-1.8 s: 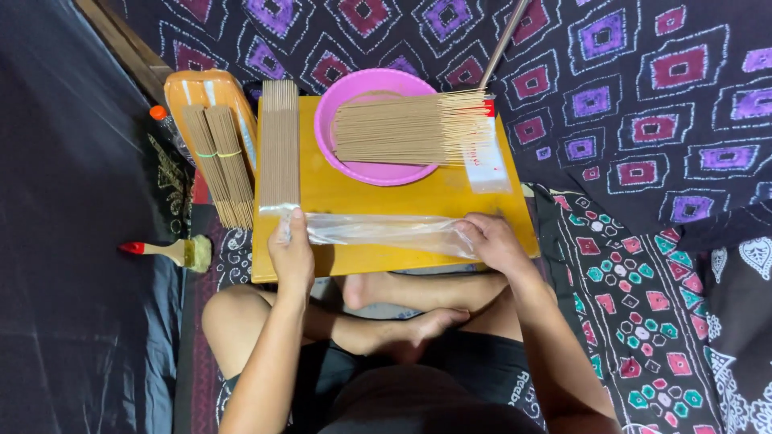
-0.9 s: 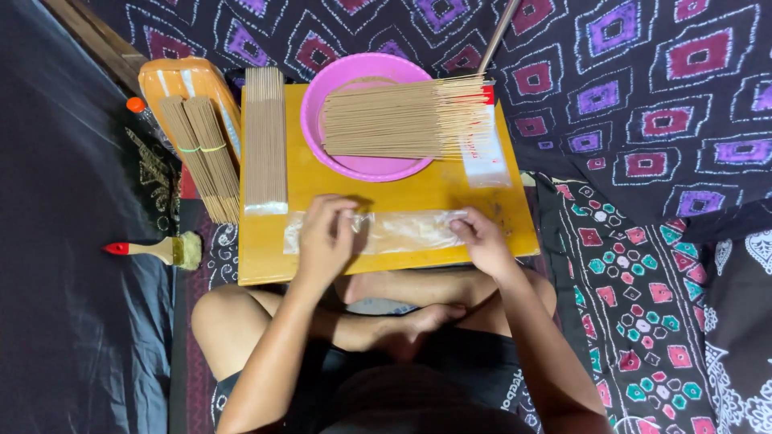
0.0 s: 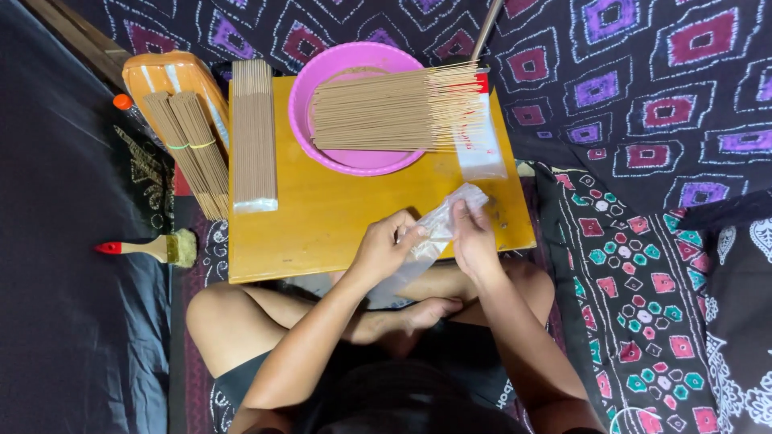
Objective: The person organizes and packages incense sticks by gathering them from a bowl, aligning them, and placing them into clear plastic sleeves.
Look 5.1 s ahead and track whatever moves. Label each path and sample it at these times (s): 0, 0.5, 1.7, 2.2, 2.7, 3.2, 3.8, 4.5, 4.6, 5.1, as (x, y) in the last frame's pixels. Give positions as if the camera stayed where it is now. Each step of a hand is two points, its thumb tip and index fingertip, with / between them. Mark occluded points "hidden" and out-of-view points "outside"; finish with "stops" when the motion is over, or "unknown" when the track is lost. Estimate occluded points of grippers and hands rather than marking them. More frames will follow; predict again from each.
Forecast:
clear plastic sleeve: (431, 234) (416, 237) (402, 202) (398, 204) (396, 212) (398, 229) (404, 268) (415, 268) (413, 274) (412, 289)
left hand: (422, 231)/(410, 237) (415, 231)/(413, 243) (397, 230)/(392, 246) (386, 233)/(388, 232) (390, 231)/(385, 250) (389, 237)/(386, 252) (414, 252)/(394, 269) (409, 248)/(404, 243) (403, 241)/(404, 246) (421, 251)/(403, 264)
right hand: (461, 200)/(449, 201) (445, 218)/(435, 219) (407, 237)/(400, 228) (397, 255)/(402, 237) (404, 239)/(401, 250) (398, 231)/(394, 231) (418, 237)/(427, 206) (422, 238)/(421, 251) (421, 241)/(420, 248) (417, 258)/(419, 244)

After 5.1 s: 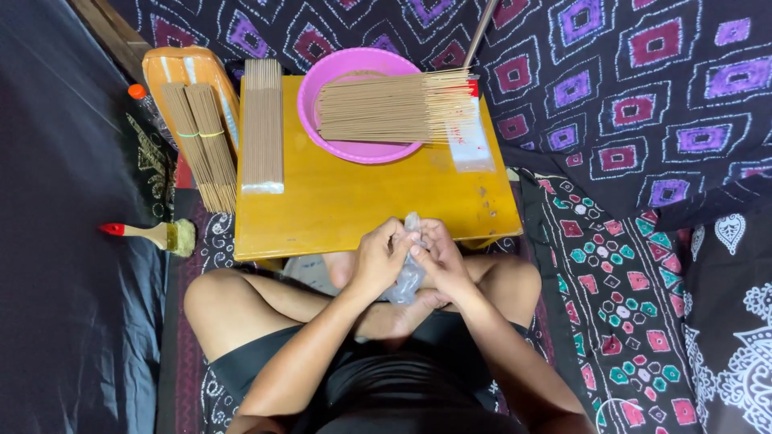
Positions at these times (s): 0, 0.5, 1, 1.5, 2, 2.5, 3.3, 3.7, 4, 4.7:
clear plastic sleeve: (408, 272) (412, 271) (407, 258) (402, 236) (378, 218) (377, 208) stops
left hand: (417, 236)/(400, 249) (409, 237)/(399, 249) (399, 271)/(398, 260) (346, 255)/(340, 259) (311, 202)/(306, 201) (289, 193)/(287, 189) (290, 196)/(282, 190) (359, 226)/(357, 197) (342, 238)/(342, 208) (306, 238)/(306, 216)
right hand: (412, 246)/(413, 234) (417, 247)/(416, 231) (434, 226)/(440, 232) (488, 186)/(486, 203) (453, 206)/(446, 206) (468, 211)/(453, 203) (466, 202)/(462, 186) (374, 226)/(366, 195) (395, 233)/(393, 203) (443, 216)/(446, 197)

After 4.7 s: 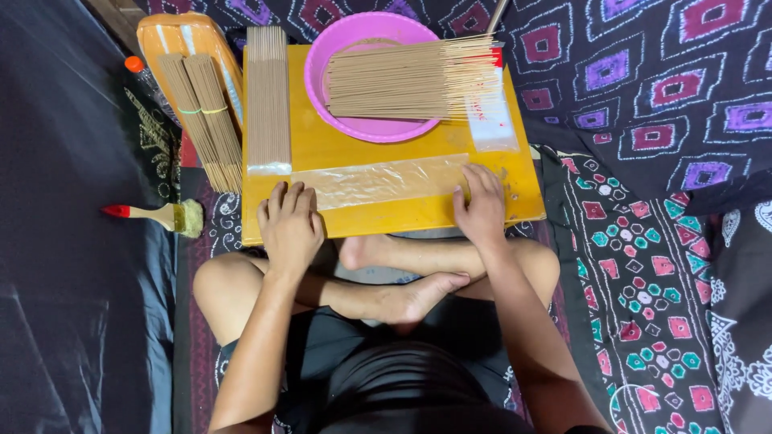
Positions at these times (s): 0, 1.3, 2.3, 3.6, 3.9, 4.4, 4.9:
single incense stick: hidden (488, 100) (415, 167) (445, 206) (449, 224) (432, 212) (446, 229)
left hand: (312, 212)/(312, 189) (346, 202)/(342, 183) (386, 245)/(390, 240) (398, 268)/(403, 267) (392, 279)/(399, 283) (384, 277)/(390, 278) (385, 282)/(393, 285)
right hand: (455, 188)/(459, 168) (408, 90)/(418, 94) (390, 231)/(388, 225) (427, 226)/(421, 228) (458, 214)/(450, 216) (394, 265)/(389, 263) (463, 212)/(454, 212)

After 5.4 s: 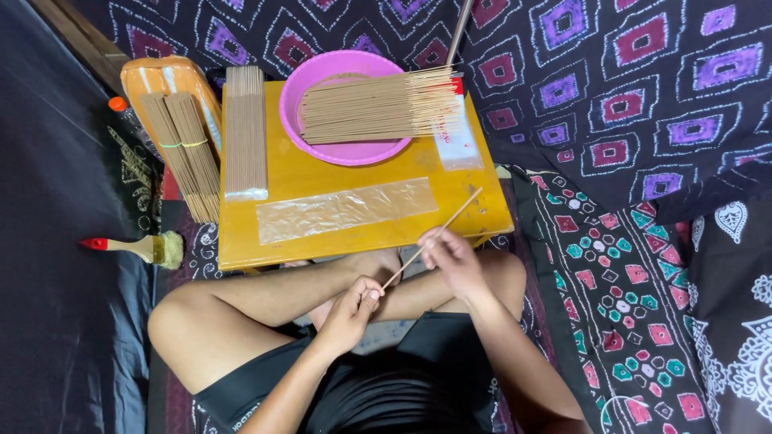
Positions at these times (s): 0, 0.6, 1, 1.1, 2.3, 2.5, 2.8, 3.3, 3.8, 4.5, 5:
single incense stick: (429, 240) (435, 235) (414, 247) (412, 244) (415, 239) (399, 238) (371, 245) (361, 243) (361, 246) (343, 239) (374, 229)
left hand: (375, 294)/(382, 294) (383, 286)/(389, 289) (363, 289)/(366, 288) (362, 290)/(362, 289) (371, 288)/(374, 289) (397, 284)/(398, 286) (391, 262)/(396, 254) (392, 264)/(397, 260) (310, 230)/(320, 228) (368, 251)/(371, 248) (319, 214)/(328, 212)
right hand: (428, 240)/(420, 241) (405, 262)/(398, 260) (460, 210)/(449, 208) (460, 206)/(449, 206) (438, 217)/(428, 215) (396, 262)/(391, 271) (400, 273)/(401, 282) (413, 271)/(400, 271) (421, 266)/(415, 270) (396, 263)/(393, 264) (431, 251)/(430, 249)

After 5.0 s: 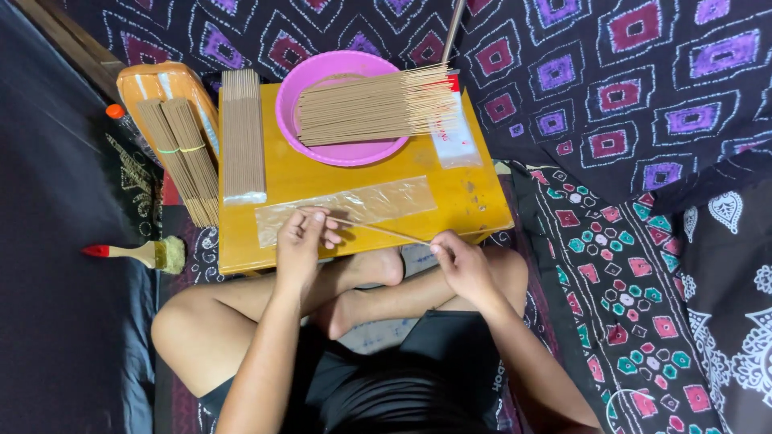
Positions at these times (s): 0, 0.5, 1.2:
single incense stick: (374, 229) (342, 216) (360, 223)
left hand: (319, 215)/(328, 213) (398, 236)/(400, 231) (291, 210)/(298, 207)
right hand: (432, 250)/(431, 249) (411, 246)/(413, 240) (418, 237)/(420, 235)

